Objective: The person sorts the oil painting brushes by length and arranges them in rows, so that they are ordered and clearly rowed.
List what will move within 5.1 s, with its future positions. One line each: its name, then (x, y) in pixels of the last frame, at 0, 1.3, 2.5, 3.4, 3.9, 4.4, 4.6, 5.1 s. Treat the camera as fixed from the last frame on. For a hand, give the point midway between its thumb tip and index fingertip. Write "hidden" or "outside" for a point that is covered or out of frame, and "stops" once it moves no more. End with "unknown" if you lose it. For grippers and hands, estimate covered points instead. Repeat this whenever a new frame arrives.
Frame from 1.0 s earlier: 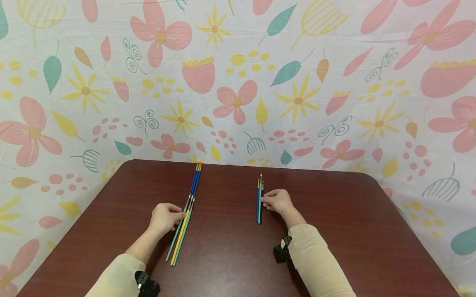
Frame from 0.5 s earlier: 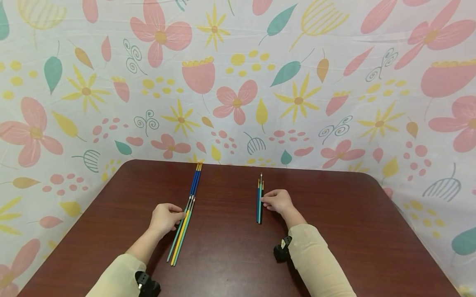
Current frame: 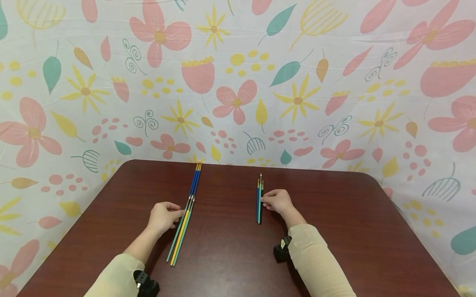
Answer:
left hand: (190, 210) (221, 194) (250, 192) (262, 190) (264, 192) stops

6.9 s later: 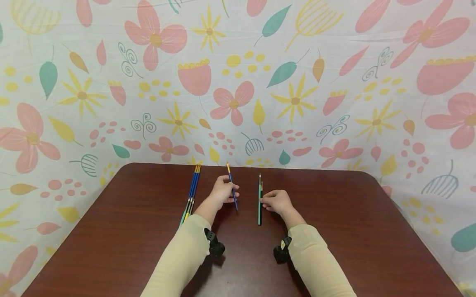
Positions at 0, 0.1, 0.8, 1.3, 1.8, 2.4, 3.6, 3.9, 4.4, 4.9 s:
short blue paintbrush: (233, 187) (230, 186) (206, 178) (189, 176) (188, 178) (191, 181) stops
left hand: (239, 180) (236, 179) (214, 174) (197, 173) (195, 177) (197, 179) (195, 179) (198, 176) (212, 175) (233, 180)

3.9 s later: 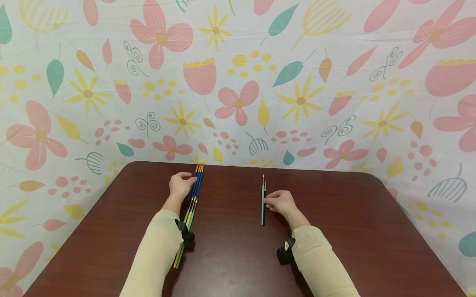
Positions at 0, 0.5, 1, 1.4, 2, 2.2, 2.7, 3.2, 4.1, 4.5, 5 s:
long mint green paintbrush: (263, 200) (263, 200) (263, 200) (263, 200) (263, 200) (263, 200) (263, 200) (263, 199) (263, 198) (262, 197) (254, 192)
left hand: (202, 176) (215, 174) (236, 180) (253, 188) (268, 193) (268, 193) (268, 194) (271, 197) (272, 198) (270, 197) (261, 193)

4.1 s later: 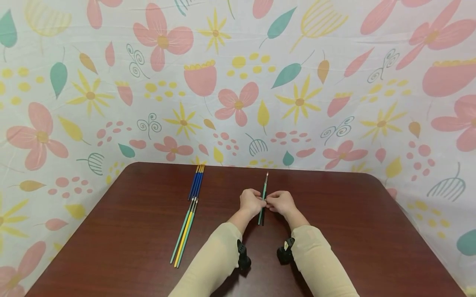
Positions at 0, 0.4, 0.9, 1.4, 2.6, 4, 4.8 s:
long mint green paintbrush: (263, 198) (262, 197) (254, 192) (244, 191) (210, 190) (178, 223) (177, 228)
left hand: (272, 198) (270, 198) (261, 193) (252, 193) (217, 187) (187, 221) (188, 225)

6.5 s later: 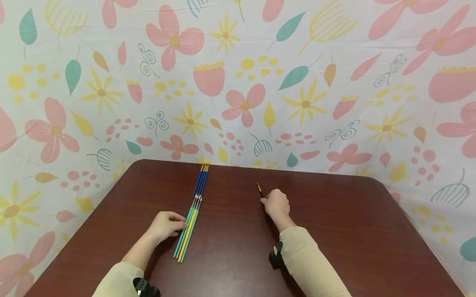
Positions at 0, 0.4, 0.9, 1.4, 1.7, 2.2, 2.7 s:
short black paintbrush: (263, 196) (263, 196) (258, 189) (241, 186) (231, 184) (217, 182) (209, 182)
right hand: (270, 201) (272, 201) (265, 192) (249, 184) (239, 181) (226, 177) (218, 177)

